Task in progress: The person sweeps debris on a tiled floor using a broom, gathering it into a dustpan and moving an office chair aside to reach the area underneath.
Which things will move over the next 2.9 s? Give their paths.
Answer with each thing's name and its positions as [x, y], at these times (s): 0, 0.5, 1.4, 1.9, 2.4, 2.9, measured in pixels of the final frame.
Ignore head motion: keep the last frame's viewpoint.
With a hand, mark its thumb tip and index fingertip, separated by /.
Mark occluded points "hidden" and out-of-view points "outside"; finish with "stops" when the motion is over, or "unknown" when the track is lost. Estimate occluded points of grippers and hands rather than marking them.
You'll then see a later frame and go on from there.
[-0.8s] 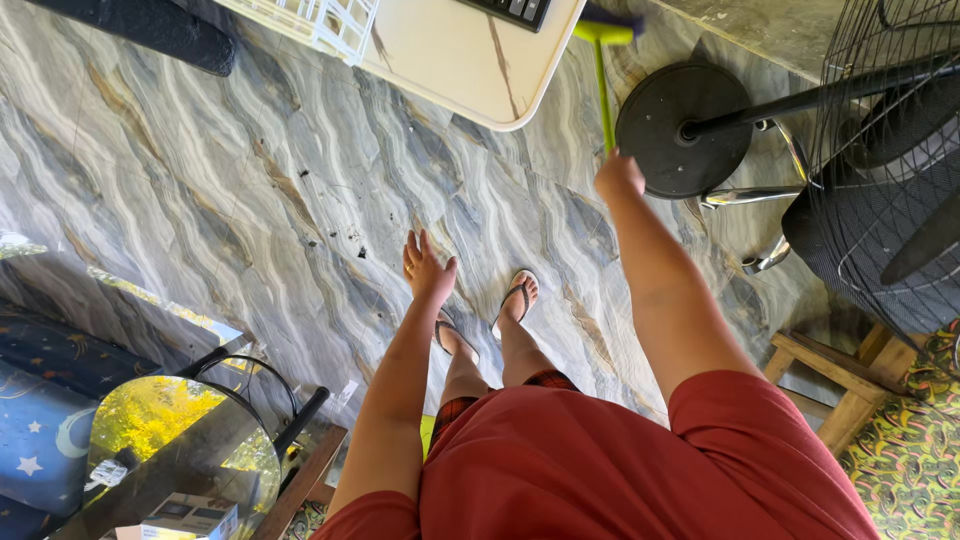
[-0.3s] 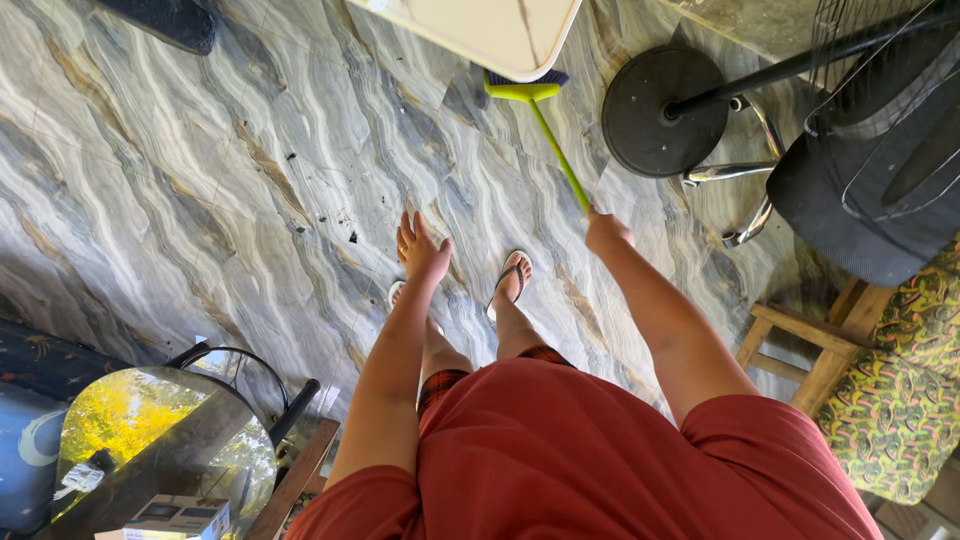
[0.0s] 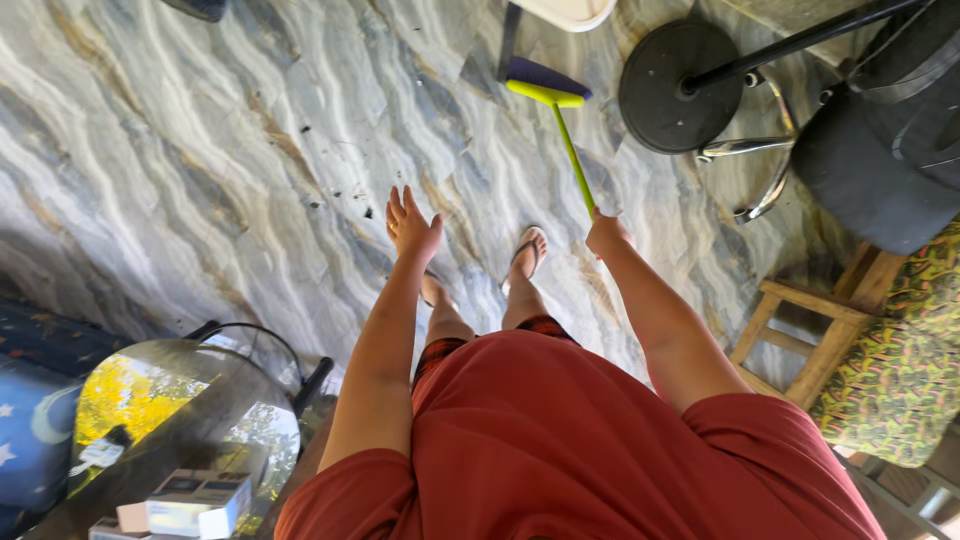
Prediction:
green broom with purple bristles: [569, 144] [499, 173] [444, 117] [478, 11] [430, 85] outside
left hand: [440, 218]/[404, 189] [384, 232]/[345, 208] [355, 230]/[314, 213] [352, 184]/[311, 162] [356, 158]/[320, 126] [342, 141]/[305, 106]
right hand: [599, 238]/[597, 208] [537, 260]/[542, 230] [493, 203]/[500, 175] [481, 94]/[486, 74] [450, 190]/[458, 157] [465, 83]/[481, 57]

